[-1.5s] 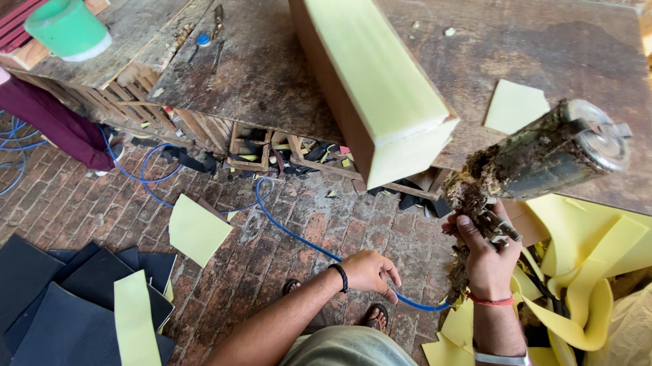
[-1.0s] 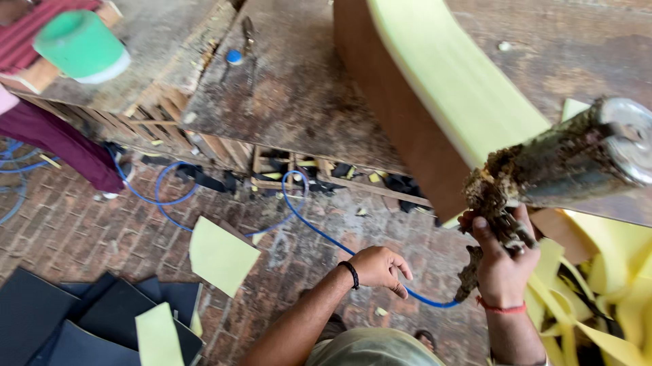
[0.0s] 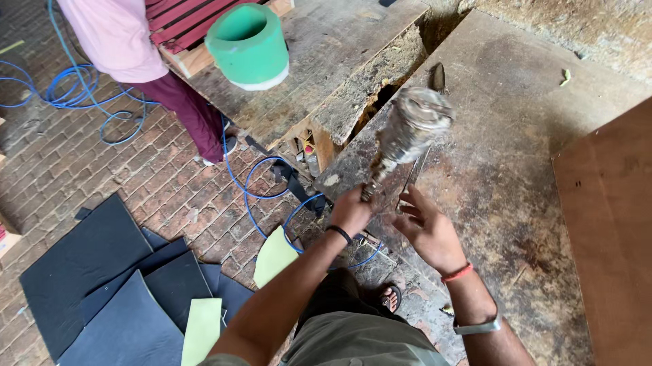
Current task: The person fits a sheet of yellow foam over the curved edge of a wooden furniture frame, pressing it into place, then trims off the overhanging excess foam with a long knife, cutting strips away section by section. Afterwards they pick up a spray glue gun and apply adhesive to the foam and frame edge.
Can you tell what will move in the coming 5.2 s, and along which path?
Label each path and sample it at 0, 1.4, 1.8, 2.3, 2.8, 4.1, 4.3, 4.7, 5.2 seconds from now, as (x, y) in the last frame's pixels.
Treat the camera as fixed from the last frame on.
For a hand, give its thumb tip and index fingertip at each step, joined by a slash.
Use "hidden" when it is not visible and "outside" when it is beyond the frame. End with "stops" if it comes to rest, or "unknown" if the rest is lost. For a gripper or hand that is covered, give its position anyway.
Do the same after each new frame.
glue-crusted metal spray gun: (405, 134) (381, 116) stops
blue air hose: (290, 229) (267, 194) (286, 219) stops
left hand: (371, 196)/(371, 193) (362, 168)/(353, 150) (476, 321)/(493, 313) outside outside outside outside outside outside
right hand: (393, 219)/(412, 184) (427, 253)/(439, 245) outside outside outside outside outside outside outside

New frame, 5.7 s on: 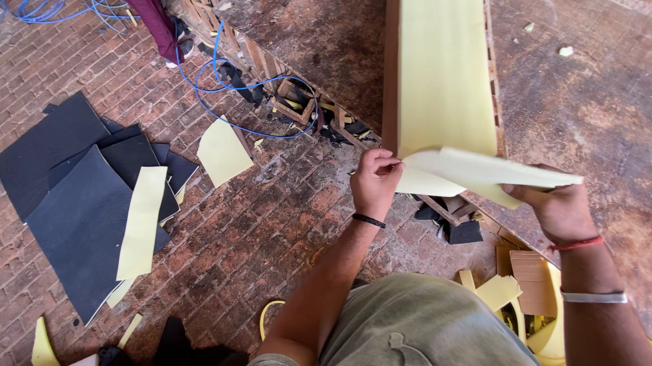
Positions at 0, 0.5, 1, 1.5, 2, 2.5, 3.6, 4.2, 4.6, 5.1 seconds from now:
angular yellow foam sheet: (484, 171) (482, 175) (483, 167) (472, 157) (467, 168) (469, 137) (489, 125) (494, 106) (479, 103) (482, 107)
left hand: (401, 163)/(387, 151) (402, 161)/(390, 155) (403, 160)/(391, 156) (392, 167)/(382, 155) (417, 183)/(412, 178) (454, 182)/(461, 166) (460, 182)/(458, 137) (404, 166)/(384, 112) (360, 166)/(348, 144) (337, 173)/(333, 164)
right hand: (510, 188)/(511, 172) (510, 185)/(510, 178) (510, 178)/(514, 168) (505, 172)/(507, 163) (496, 177)/(495, 168) (492, 169)/(493, 161) (483, 176)/(507, 155) (448, 173)/(446, 168) (408, 179)/(405, 181) (400, 171)/(395, 172)

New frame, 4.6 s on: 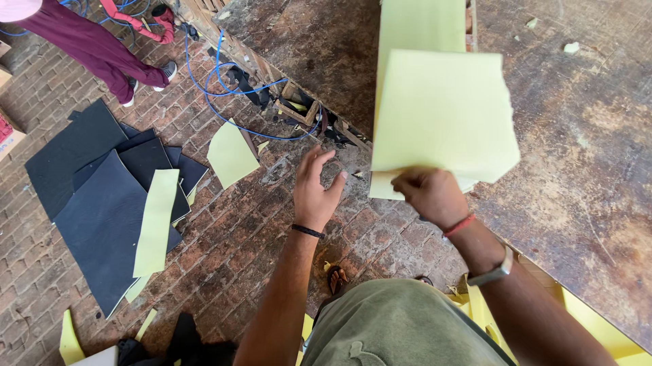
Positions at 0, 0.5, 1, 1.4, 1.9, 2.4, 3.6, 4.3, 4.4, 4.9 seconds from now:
angular yellow foam sheet: (444, 114) (440, 120) (466, 167) (466, 167) (466, 167) (466, 167) (466, 167) (466, 167) (466, 167) (427, 105)
long flat knife: outside outside outside outside outside (301, 24) (459, 338) (597, 290) (607, 243) (529, 41)
left hand: (344, 173)/(331, 151) (322, 180)/(319, 171) (286, 165)/(284, 156) (250, 102)/(249, 95) (225, 92)/(226, 88) (213, 91)/(216, 87) (342, 243)/(356, 240) (474, 265)/(480, 261) (491, 246)/(494, 245) (440, 153)/(447, 185)
right hand: (391, 186)/(389, 188) (381, 178)/(378, 179) (308, 139)/(309, 141) (289, 85)/(289, 86) (270, 46)/(277, 30) (311, 52)/(321, 55) (391, 357)/(396, 350) (513, 344)/(516, 335) (532, 306)/(535, 299) (538, 133)/(528, 126)

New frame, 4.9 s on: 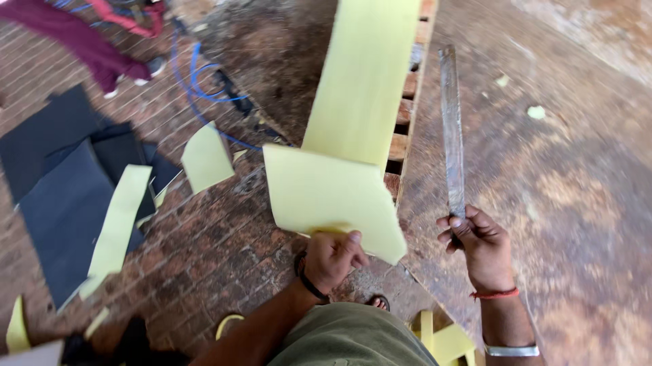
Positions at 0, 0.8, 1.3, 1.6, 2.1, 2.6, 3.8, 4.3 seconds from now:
angular yellow foam sheet: (331, 198) (222, 177) (209, 180) (210, 179) (216, 181) (187, 232) (245, 263) (245, 263)
long flat knife: (452, 137) (248, 157) (230, 154) (258, 167) (303, 186) (339, 186) (285, 149) (285, 152)
left hand: (353, 233)/(361, 260) (175, 153)/(178, 139) (155, 159)/(156, 155) (152, 155)/(156, 149) (147, 158)/(151, 153) (95, 206)/(111, 203) (274, 200)/(277, 218) (277, 201)/(279, 219)
right hand: (456, 220)/(450, 211) (318, 191)/(311, 178) (292, 184)/(280, 171) (316, 192)/(303, 178) (355, 201)/(345, 189) (411, 187)/(395, 181) (323, 107)/(320, 108) (322, 101)/(319, 104)

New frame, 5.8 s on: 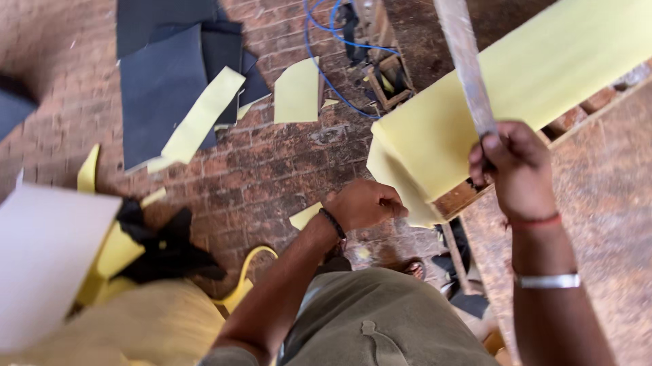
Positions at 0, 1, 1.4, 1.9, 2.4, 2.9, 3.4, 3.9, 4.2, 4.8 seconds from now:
long flat knife: (465, 63) (456, 56) (452, 211) (437, 211) (437, 215) (435, 224) (472, 147) (517, 169) (607, 205) (576, 308)
curved wooden frame with foam edge: (530, 86) (530, 86) (530, 86) (530, 86) (530, 86) (530, 86) (530, 86) (530, 86) outside outside
left hand: (404, 210)/(403, 207) (385, 173)/(388, 172) (404, 230)/(410, 223) (423, 227)/(422, 221) (421, 225)/(421, 222) (391, 209)/(388, 204) (391, 238)/(404, 202) (454, 250)/(454, 236) (495, 300)/(515, 258) (455, 293)/(467, 281)
right hand: (489, 135)/(483, 134) (476, 125)/(474, 122) (501, 239)/(511, 224) (463, 199)/(474, 188) (459, 195)/(464, 186) (483, 227)/(484, 217) (521, 222)/(515, 216) (562, 258)/(547, 252) (637, 311)/(620, 305) (508, 347)/(509, 346)

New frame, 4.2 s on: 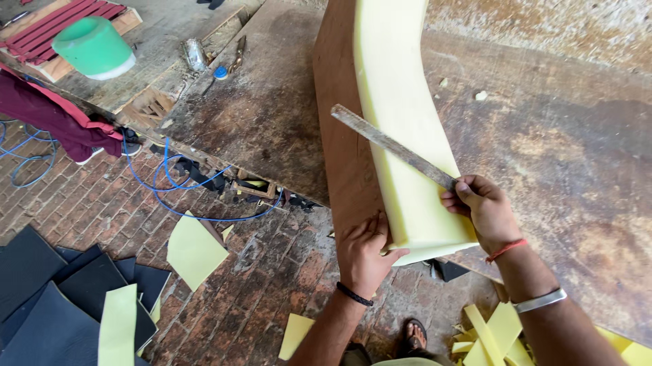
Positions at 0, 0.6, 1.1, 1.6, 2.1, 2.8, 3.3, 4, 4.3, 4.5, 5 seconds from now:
long flat knife: (395, 148) (460, 207) (490, 179) (464, 185) (500, 91) (515, 174) (393, 180) (376, 185) (345, 171) (306, 153) (272, 122)
curved wooden frame with foam edge: (385, 117) (405, 130) (395, 126) (354, 139) (352, 148) (371, 153) (390, 160) stops
left hand: (407, 251)/(386, 217) (395, 272)/(395, 257) (436, 257)/(423, 207) (274, 261)/(270, 213) (315, 246)/(291, 221) (328, 252)/(307, 234) (312, 254)/(299, 235) (303, 260)/(301, 248) (282, 231)/(283, 228) (268, 219)/(267, 224) (258, 214)/(247, 211)
right hand: (462, 183)/(455, 188) (463, 269)/(462, 268) (460, 248)/(460, 244) (439, 248)/(439, 243) (502, 153)/(503, 149) (529, 224)/(533, 222) (417, 234)/(411, 233) (381, 244)/(375, 251) (363, 219)/(357, 227) (330, 196)/(327, 204) (300, 159)/(297, 167)

